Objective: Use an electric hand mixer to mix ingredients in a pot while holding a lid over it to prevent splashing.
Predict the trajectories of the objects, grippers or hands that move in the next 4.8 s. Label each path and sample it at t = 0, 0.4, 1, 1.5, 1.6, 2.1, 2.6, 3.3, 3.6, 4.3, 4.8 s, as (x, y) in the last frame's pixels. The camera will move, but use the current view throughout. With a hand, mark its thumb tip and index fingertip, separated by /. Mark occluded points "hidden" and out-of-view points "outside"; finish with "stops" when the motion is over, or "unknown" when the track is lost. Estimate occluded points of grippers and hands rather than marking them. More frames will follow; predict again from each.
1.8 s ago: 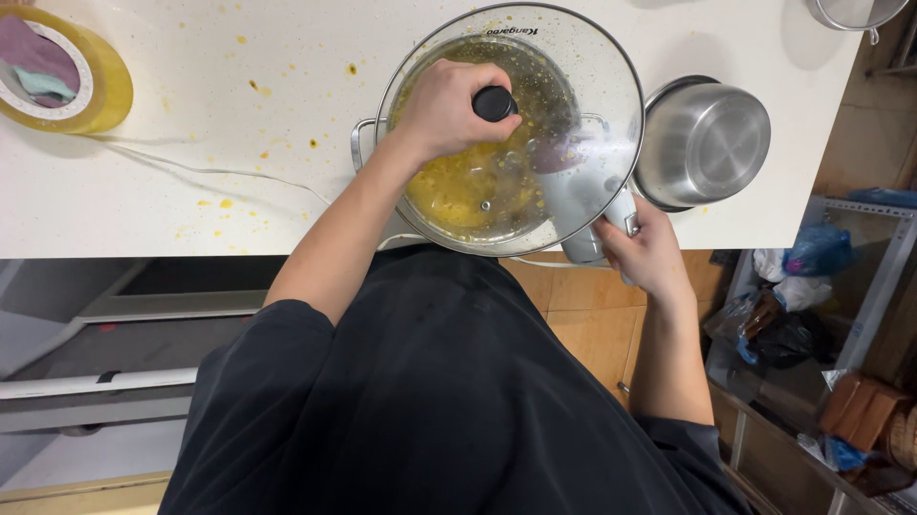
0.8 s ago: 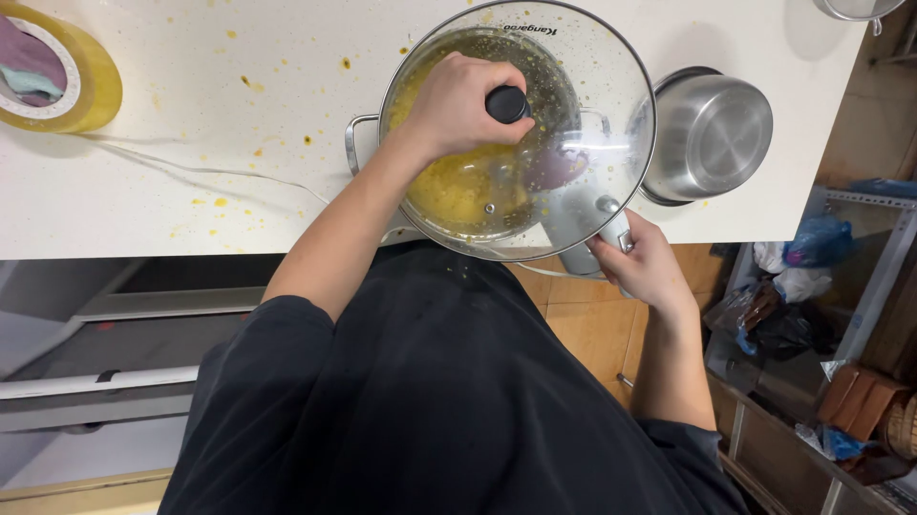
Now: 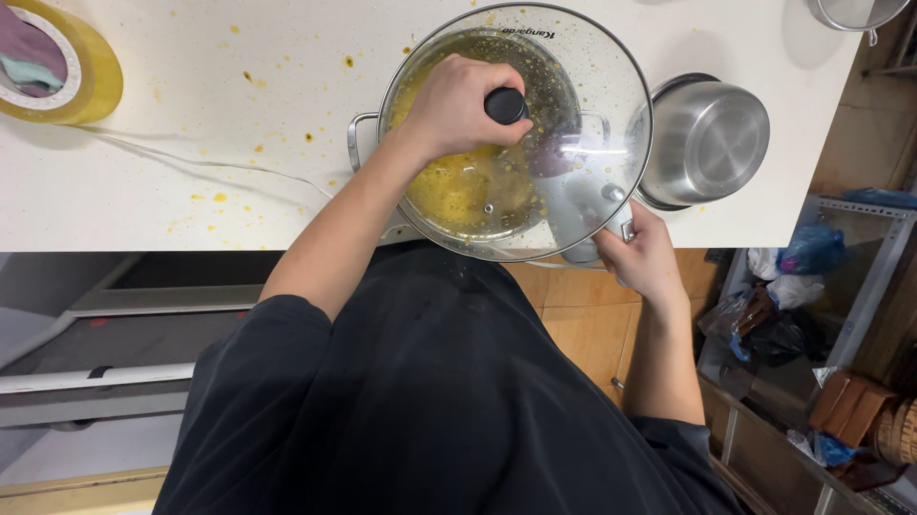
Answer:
glass pot lid with black knob: (514, 127) (514, 130) (513, 131) (510, 127) (509, 126) (508, 121) (508, 126) (507, 130) (505, 128) (510, 133) (518, 149)
white and maroon electric hand mixer: (583, 203) (580, 214) (562, 230) (522, 221) (515, 214) (558, 190) (563, 218) (560, 222) (559, 217) (559, 233) (572, 237)
left hand: (527, 125)/(513, 102) (527, 128)/(513, 104) (526, 131)/(514, 106) (522, 123)/(509, 100) (521, 119)/(509, 96) (522, 116)/(507, 93) (522, 122)/(509, 99) (522, 128)/(507, 105) (520, 124)/(507, 101) (527, 131)/(514, 108) (530, 144)/(518, 122)
right hand: (595, 226)/(591, 210) (594, 242)/(594, 223) (579, 266)/(578, 251) (541, 257)/(535, 239) (536, 249)/(535, 236) (568, 211)/(568, 201) (572, 249)/(574, 239) (570, 250)/(571, 238) (568, 246)/(570, 237) (569, 264)/(569, 248) (579, 266)/(580, 249)

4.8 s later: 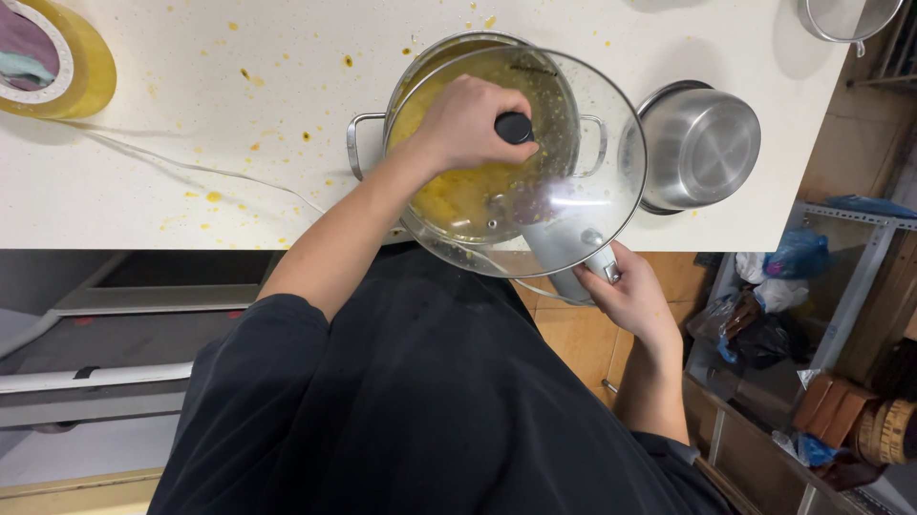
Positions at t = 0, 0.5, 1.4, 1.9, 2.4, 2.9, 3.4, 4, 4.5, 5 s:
glass pot lid with black knob: (519, 154) (521, 153) (510, 173) (511, 159) (511, 159) (513, 158) (516, 158) (506, 169) stops
white and maroon electric hand mixer: (570, 242) (576, 234) (557, 253) (552, 260) (531, 259) (563, 250) (579, 228) (554, 250) stops
left hand: (531, 149)/(519, 128) (535, 150)/(521, 128) (527, 173)/(517, 151) (527, 166)/(517, 141) (528, 162)/(515, 139) (528, 161)/(516, 138) (528, 157)/(513, 134) (525, 169)/(516, 148) stops
right hand: (577, 271)/(578, 254) (585, 262)/(584, 247) (568, 292)/(571, 278) (562, 296)/(566, 285) (548, 300)/(554, 292) (569, 282)/(575, 281) (581, 263)/(586, 256) (567, 297)/(569, 277) (555, 295)/(560, 281) (555, 297)/(562, 292)

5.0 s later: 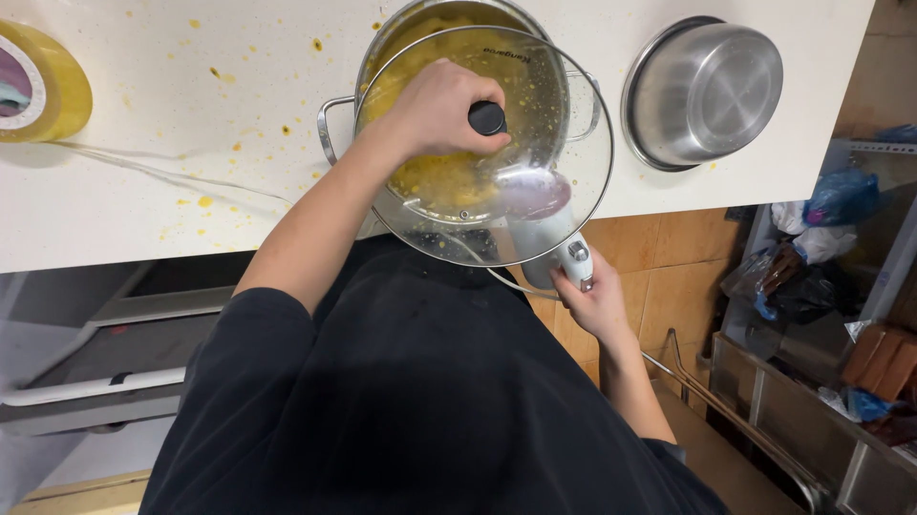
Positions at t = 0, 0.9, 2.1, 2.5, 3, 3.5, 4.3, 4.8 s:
glass pot lid with black knob: (484, 140) (492, 124) (462, 88) (453, 97) (408, 77) (211, 95) (344, 108) (381, 116)
white and maroon electric hand mixer: (546, 229) (544, 234) (536, 148) (511, 180) (530, 192) (523, 169) (544, 171) (564, 160)
left hand: (502, 140)/(490, 118) (505, 132)/(491, 106) (472, 105)/(455, 72) (465, 119)/(453, 86) (422, 82)/(399, 57) (225, 106)/(201, 90) (378, 112)/(360, 96) (417, 133)/(403, 117)
right hand: (553, 273)/(560, 267) (549, 276)/(556, 270) (550, 174)/(548, 158) (533, 224)/(523, 185) (549, 223)/(553, 211) (537, 198)/(540, 185) (558, 204)/(561, 195) (580, 193)/(586, 186)

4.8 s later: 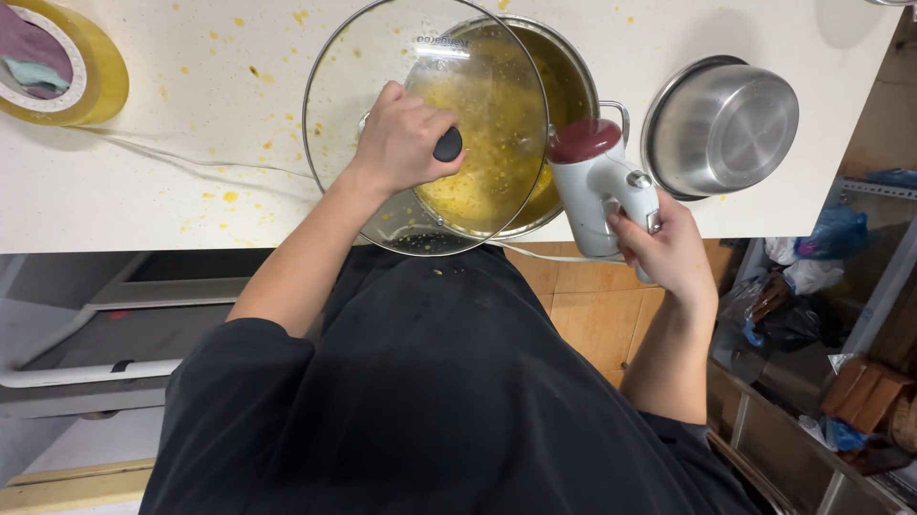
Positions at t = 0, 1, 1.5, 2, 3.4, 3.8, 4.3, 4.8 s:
glass pot lid with black knob: (427, 129) (425, 133) (425, 132) (417, 130) (431, 127) (448, 106) (467, 114) (439, 114)
white and maroon electric hand mixer: (600, 186) (603, 148) (607, 187) (612, 169) (604, 198) (599, 216) (599, 222) (590, 199)
left hand: (459, 148)/(449, 132) (455, 153)/(448, 135) (456, 152)/(447, 135) (447, 146)/(438, 131) (454, 144)/(449, 126) (469, 129)/(470, 106) (479, 136)/(484, 114) (458, 135)/(460, 112)
right hand: (613, 219)/(619, 213) (618, 176)/(626, 174) (623, 222)/(626, 211) (631, 205)/(632, 194) (631, 240)/(627, 224) (627, 258)/(617, 236) (630, 267)/(621, 247) (625, 238)/(618, 222)

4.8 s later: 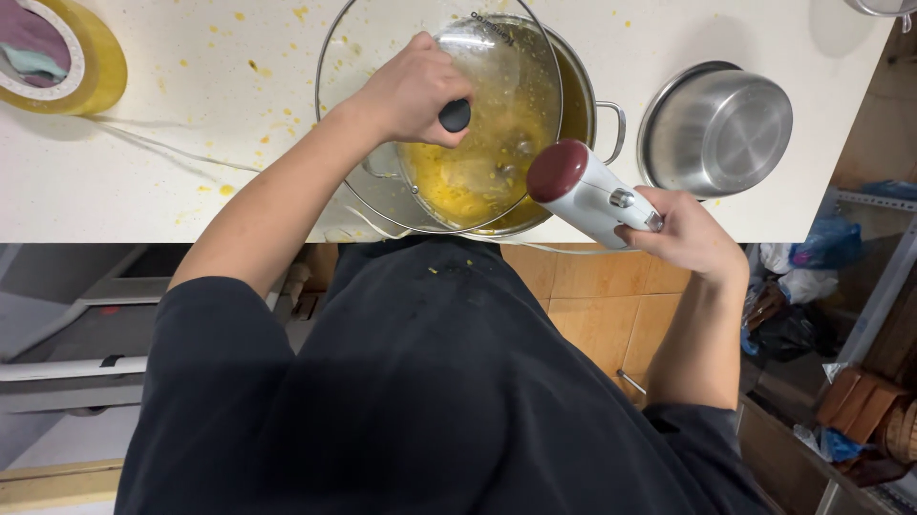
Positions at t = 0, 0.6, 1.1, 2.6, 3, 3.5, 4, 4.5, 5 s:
glass pot lid with black knob: (440, 109) (414, 96) (445, 113) (363, 126) (389, 123) (427, 121) (437, 112) (409, 99) (373, 87)
white and maroon electric hand mixer: (589, 196) (593, 149) (614, 167) (547, 127) (573, 143) (605, 171) (595, 207) (560, 197) (549, 169)
left hand: (458, 130)/(461, 107) (434, 117)/(430, 95) (461, 133)/(463, 113) (381, 153)/(376, 131) (408, 148)/(404, 126) (448, 147)/(448, 126) (460, 136)/(460, 114) (436, 121)/(433, 98) (405, 109)/(401, 88)
right hand: (623, 235)/(617, 220) (619, 183)/(619, 176) (636, 205)/(636, 197) (579, 163)/(579, 154) (602, 177)/(604, 170) (625, 204)/(626, 198) (619, 250)/(613, 228) (590, 243)/(584, 223) (574, 205)/(573, 191)

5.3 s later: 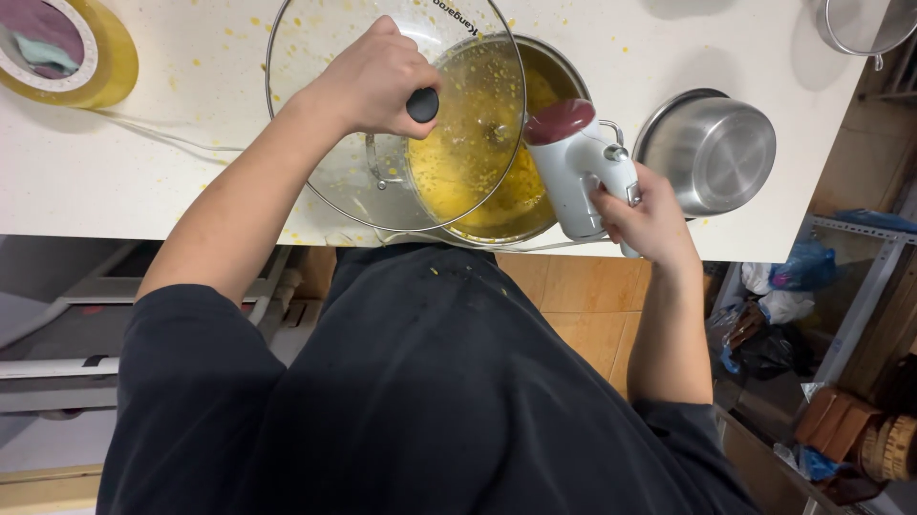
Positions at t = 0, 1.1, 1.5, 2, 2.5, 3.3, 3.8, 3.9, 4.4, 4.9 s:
glass pot lid with black knob: (397, 99) (408, 122) (404, 124) (407, 130) (396, 144) (221, 189) outside outside outside outside
white and maroon electric hand mixer: (580, 167) (578, 186) (578, 195) (601, 201) (618, 224) (617, 229) (603, 222) (599, 224) (561, 252) (543, 251)
left hand: (424, 121)/(424, 101) (430, 139)/(429, 121) (427, 141)/(425, 123) (430, 142)/(424, 125) (391, 147)/(372, 133) (201, 157)/(226, 168) outside outside outside (244, 50)/(260, 54)
right hand: (595, 192)/(597, 188) (592, 220)/(598, 213) (638, 239)/(594, 209) (669, 227)/(623, 209) (630, 269)/(639, 279) (623, 279)/(631, 285) (608, 269)/(611, 271) (602, 271)/(605, 270) (549, 310)/(552, 311) (526, 309)/(531, 311)

